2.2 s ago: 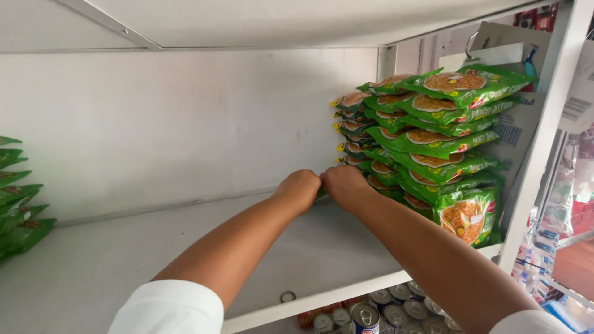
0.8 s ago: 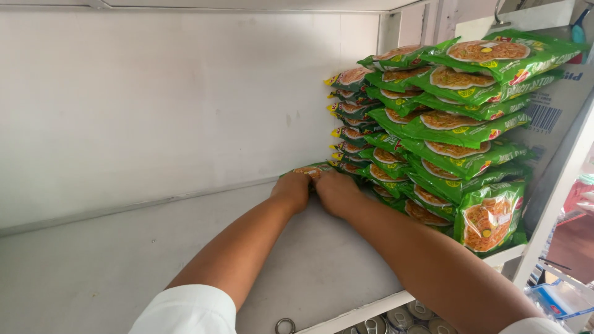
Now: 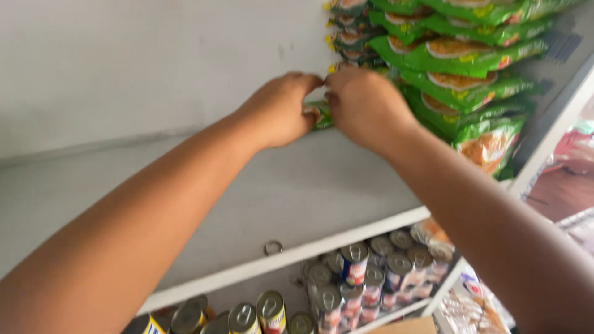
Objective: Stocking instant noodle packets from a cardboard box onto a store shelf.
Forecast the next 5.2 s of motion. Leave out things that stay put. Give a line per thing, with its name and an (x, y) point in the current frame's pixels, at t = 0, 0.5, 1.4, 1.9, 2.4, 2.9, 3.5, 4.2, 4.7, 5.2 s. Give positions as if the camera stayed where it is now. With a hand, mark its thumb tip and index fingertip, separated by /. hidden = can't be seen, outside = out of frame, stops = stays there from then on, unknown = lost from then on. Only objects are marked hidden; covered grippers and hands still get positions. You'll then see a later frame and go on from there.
left hand: (317, 114)/(322, 81) (451, 313)/(436, 288) outside outside outside outside (421, 330)/(420, 322) (428, 329)/outside outside/(414, 319) outside/(407, 324)
right hand: (331, 99)/(332, 91) (461, 280)/(454, 268) outside outside outside outside outside/(485, 333) outside/(450, 326) outside/(468, 333) outside/(496, 333)

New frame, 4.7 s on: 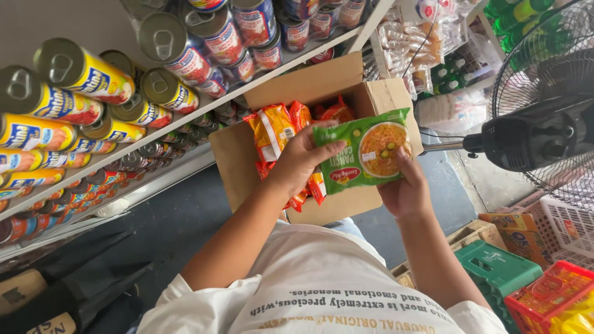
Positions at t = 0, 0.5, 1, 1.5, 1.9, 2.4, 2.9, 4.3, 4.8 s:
green instant noodle packet: (364, 150) (352, 144) (348, 146) (325, 158) hidden hidden hidden outside outside
left hand: (339, 146)/(331, 123) (324, 139)/(322, 128) (346, 180)/(332, 169) (305, 206)/(313, 181) unknown
right hand: (398, 152)/(387, 133) (404, 153)/(416, 135) (368, 168)/(367, 137) (353, 208)/(354, 168) unknown

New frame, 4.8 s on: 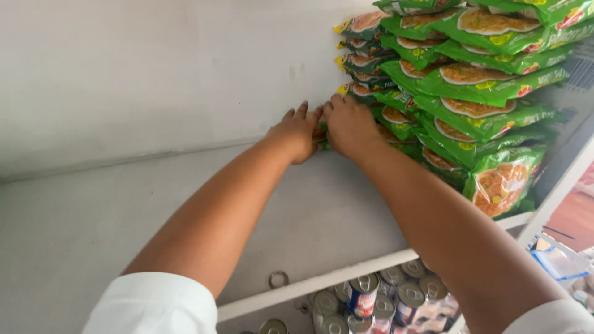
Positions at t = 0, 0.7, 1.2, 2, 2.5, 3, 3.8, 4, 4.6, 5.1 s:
left hand: (319, 148)/(321, 103) (413, 284)/(443, 241) outside outside outside outside outside outside outside outside
right hand: (333, 124)/(331, 109) (442, 279)/(449, 245) outside outside outside outside outside outside outside outside

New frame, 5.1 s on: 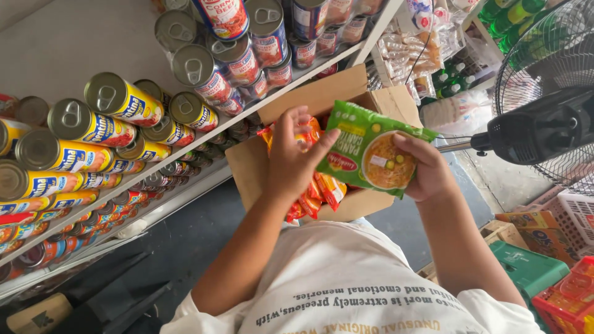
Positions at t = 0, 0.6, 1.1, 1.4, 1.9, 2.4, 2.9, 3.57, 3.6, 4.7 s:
green instant noodle packet: (373, 148) (337, 124) (368, 162) (369, 163) hidden hidden hidden outside outside hidden
left hand: (335, 134)/(319, 117) (308, 128)/(317, 126) (330, 181)/(309, 145) (297, 194)/(312, 159) unknown
right hand: (397, 137)/(375, 129) (366, 161)/(396, 129) (373, 169)/(378, 141) (394, 157)/(411, 121) unknown

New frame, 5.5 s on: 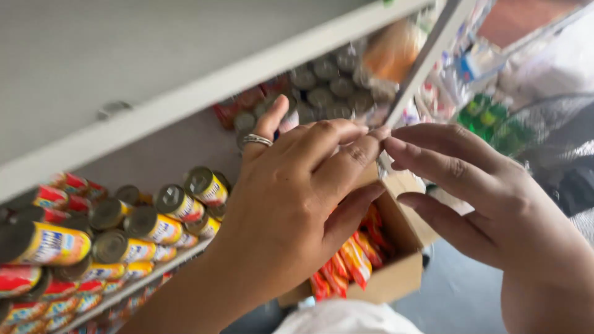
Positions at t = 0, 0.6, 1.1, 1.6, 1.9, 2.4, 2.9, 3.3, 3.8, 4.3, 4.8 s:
left hand: (371, 191)/(373, 140) (376, 224)/(375, 196) (362, 242)/(359, 218) (359, 246)/(359, 229) (363, 244)/(357, 233) (370, 255)/(363, 237) (372, 252)/(365, 235) (367, 248)/(361, 236) (362, 235)/(352, 228) (353, 210)/(347, 202) (356, 219)/(353, 205)
right hand: (403, 198)/(391, 140) (392, 215)/(378, 198) (351, 218)/(343, 214) (361, 225)/(360, 223) (363, 224)/(360, 222) (358, 211)/(356, 209) (354, 213)/(353, 212) (362, 217)/(362, 217) (381, 211)/(379, 206) (401, 206)/(395, 197) (392, 191)/(388, 190)

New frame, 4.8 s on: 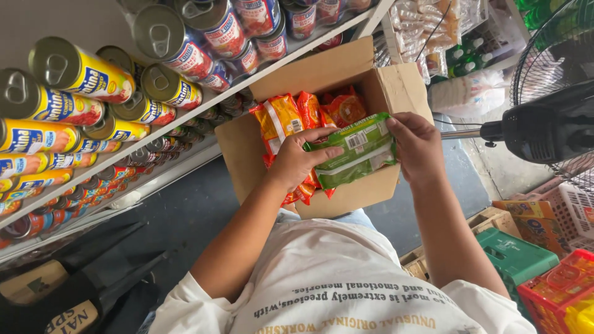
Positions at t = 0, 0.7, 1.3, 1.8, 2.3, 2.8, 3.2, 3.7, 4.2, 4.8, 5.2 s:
green instant noodle packet: (354, 150) (364, 144) (355, 149) (362, 120) (330, 167) (278, 158) (306, 216) (267, 129) hidden hidden hidden
left hand: (339, 152)/(339, 132) (312, 129)/(313, 123) (312, 135)/(319, 140) (328, 181)/(309, 150) (316, 223)/(327, 203) (260, 271)/(271, 227) (224, 210)/(207, 232) unknown
right hand: (394, 120)/(389, 119) (370, 155)/(377, 133) (415, 139)/(395, 124) (393, 157)/(387, 112) (393, 153)/(375, 103) (343, 214)/(338, 223) (390, 118)/(424, 55) unknown

